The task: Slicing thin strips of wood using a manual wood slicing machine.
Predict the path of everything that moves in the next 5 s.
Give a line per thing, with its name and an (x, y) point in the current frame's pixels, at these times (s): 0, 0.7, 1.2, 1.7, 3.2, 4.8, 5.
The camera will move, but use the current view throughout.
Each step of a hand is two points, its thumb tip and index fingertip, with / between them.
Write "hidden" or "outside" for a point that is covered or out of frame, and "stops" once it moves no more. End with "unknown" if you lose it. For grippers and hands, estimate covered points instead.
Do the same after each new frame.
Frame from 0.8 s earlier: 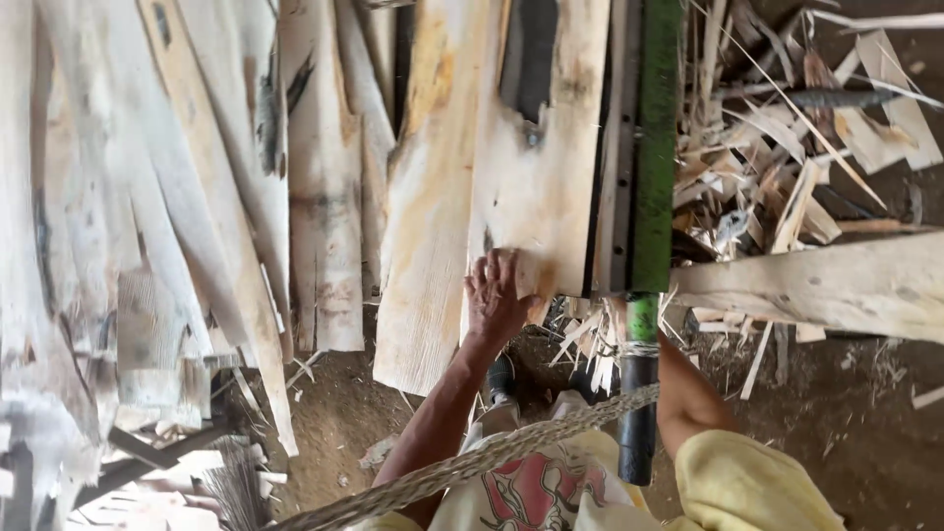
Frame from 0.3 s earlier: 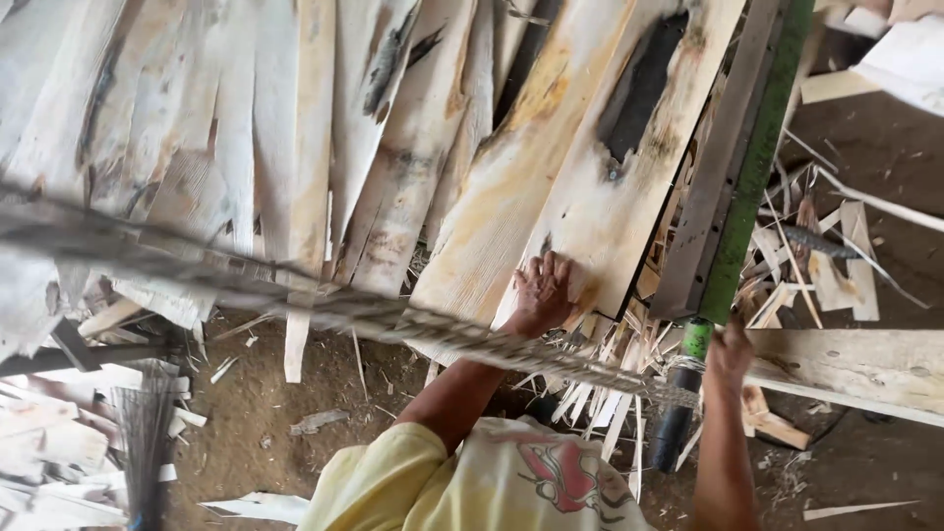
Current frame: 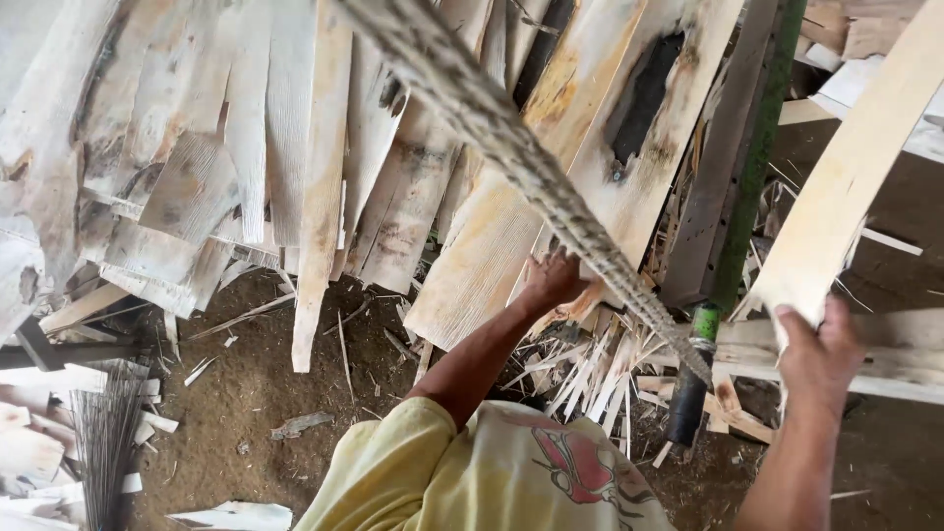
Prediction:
wood veneer sheet with dark hole: (627, 162) (609, 192) (624, 185) (651, 182) (645, 216) (624, 203) (642, 213)
green slicer blade lever with black handle: (752, 162) (752, 162) (752, 162) (752, 162) (752, 162) (752, 162) (747, 187)
long pale cut veneer strip: (853, 159) (409, 87) (454, 75) stops
left hand: (598, 283)/(589, 253) (424, 212)/(409, 195) (586, 333)/(570, 280) (580, 288)/(581, 261) (556, 299)/(554, 271) (527, 287)/(542, 278) (551, 311)/(554, 308)
right hand: (777, 309)/(790, 300) (723, 269)/(714, 271) (704, 361)/(671, 350) (596, 331)/(584, 327) (613, 406)/(625, 387) (644, 369)/(626, 356) (692, 367)/(687, 341)

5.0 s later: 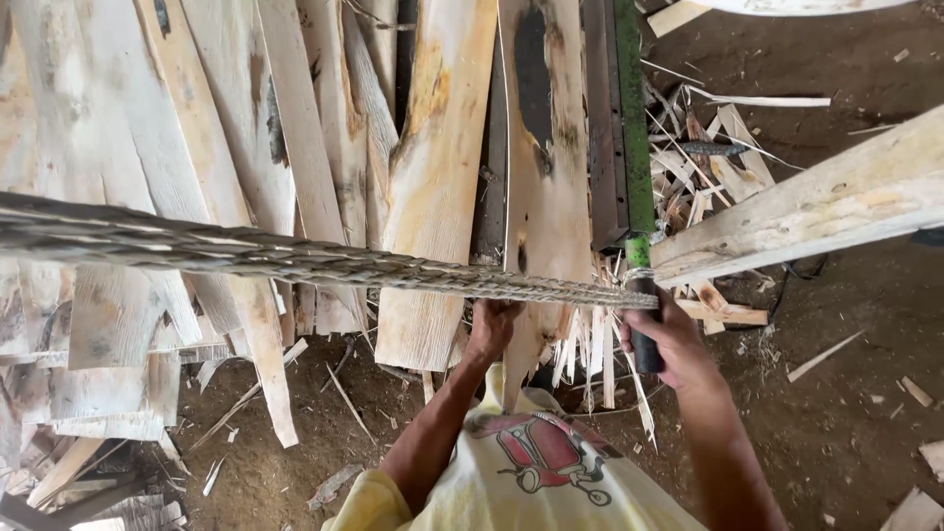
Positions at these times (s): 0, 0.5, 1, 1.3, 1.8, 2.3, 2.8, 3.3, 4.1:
wood veneer sheet with dark hole: (547, 184) (548, 181) (524, 170) (529, 166) (522, 168) (544, 170) (542, 170) (544, 155) (542, 149)
green slicer blade lever with black handle: (631, 125) (625, 127) (597, 121) (606, 116) (597, 128) (614, 143) (607, 151) (598, 167) (609, 159)
left hand: (510, 301)/(512, 297) (515, 288)/(515, 288) (503, 294)/(490, 272) (507, 288)/(497, 267) (508, 291)/(497, 282) (514, 293)/(504, 289) (521, 275)/(513, 271) (523, 242)/(515, 239) (518, 237)/(509, 235)
right hand: (641, 309)/(632, 285) (610, 325)/(621, 294) (590, 331)/(606, 297) (596, 333)/(618, 291) (592, 331)/(616, 290) (597, 335)/(624, 297) (597, 330)/(618, 296) (591, 339)/(621, 308) (604, 333)/(625, 299)

